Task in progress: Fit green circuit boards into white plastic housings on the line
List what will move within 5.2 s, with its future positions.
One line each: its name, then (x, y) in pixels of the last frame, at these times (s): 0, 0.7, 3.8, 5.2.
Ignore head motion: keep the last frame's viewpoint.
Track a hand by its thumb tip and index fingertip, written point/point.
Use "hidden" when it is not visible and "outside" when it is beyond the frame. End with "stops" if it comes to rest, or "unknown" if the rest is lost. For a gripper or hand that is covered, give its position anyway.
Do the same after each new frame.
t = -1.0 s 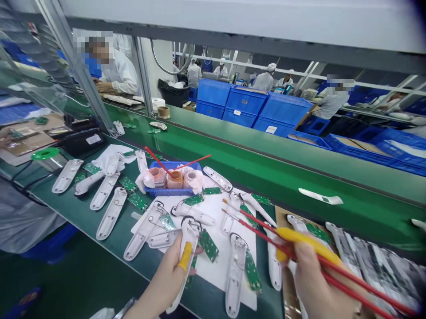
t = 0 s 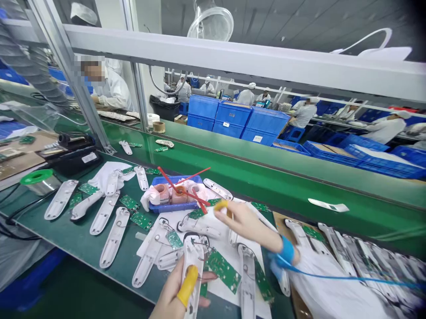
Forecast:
white plastic housing: (193, 270) (244, 295) (263, 300) outside
green circuit board: (223, 270) (293, 314) hidden outside
left hand: (191, 269)/(197, 250) (252, 292)/(248, 266) (253, 279)/(255, 260) (284, 268)/(276, 273)
right hand: (212, 216)/(210, 218) (305, 302)/(267, 313) unknown

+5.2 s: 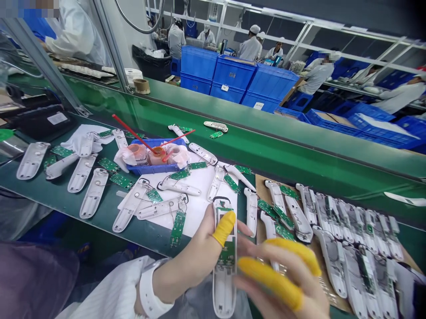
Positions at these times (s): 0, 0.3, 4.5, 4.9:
pair of red brushes: (167, 155) (167, 155) (167, 155) (159, 146)
white plastic housing: (225, 261) (223, 254) (339, 144) (339, 144)
green circuit board: (227, 251) (226, 240) (339, 154) (339, 154)
right hand: (240, 258)/(240, 250) (242, 271)/(230, 278) unknown

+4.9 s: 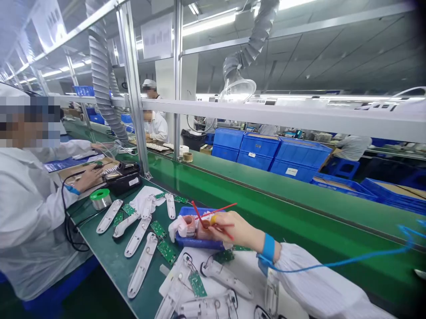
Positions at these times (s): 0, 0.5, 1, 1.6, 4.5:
pair of red brushes: (216, 227) (235, 203) (320, 250) outside (224, 254)
right hand: (208, 230)/(210, 232) (216, 211)/(218, 215) (281, 239)/(283, 256) outside (236, 252)/(228, 239)

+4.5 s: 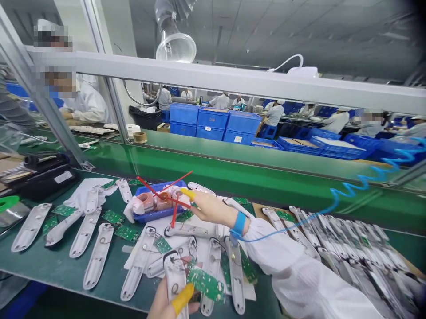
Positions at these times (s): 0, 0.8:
white plastic housing: (176, 285) (222, 296)
green circuit board: (206, 284) (259, 297)
left hand: (190, 281)/(177, 269) (232, 279)/(230, 272)
right hand: (189, 208)/(182, 200) (251, 274)/(241, 276)

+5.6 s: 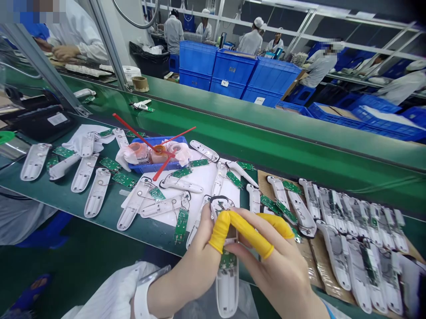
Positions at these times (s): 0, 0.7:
green circuit board: (228, 254) (228, 242)
left hand: (224, 221)/(207, 203) (234, 206)/(240, 217)
right hand: (235, 240)/(233, 222) (241, 266)/(233, 269)

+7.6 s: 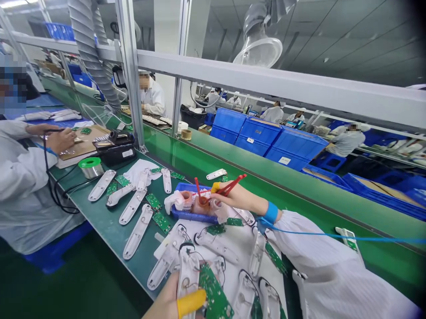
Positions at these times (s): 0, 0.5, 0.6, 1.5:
pair of red brushes: (225, 189) (314, 207) (346, 250) outside
white plastic housing: hidden (198, 291) (206, 292) (254, 312)
green circuit board: hidden (228, 288) (235, 290) (284, 310)
right hand: (210, 194)/(214, 199) (270, 206)/(269, 213) (304, 229)/(299, 234) outside

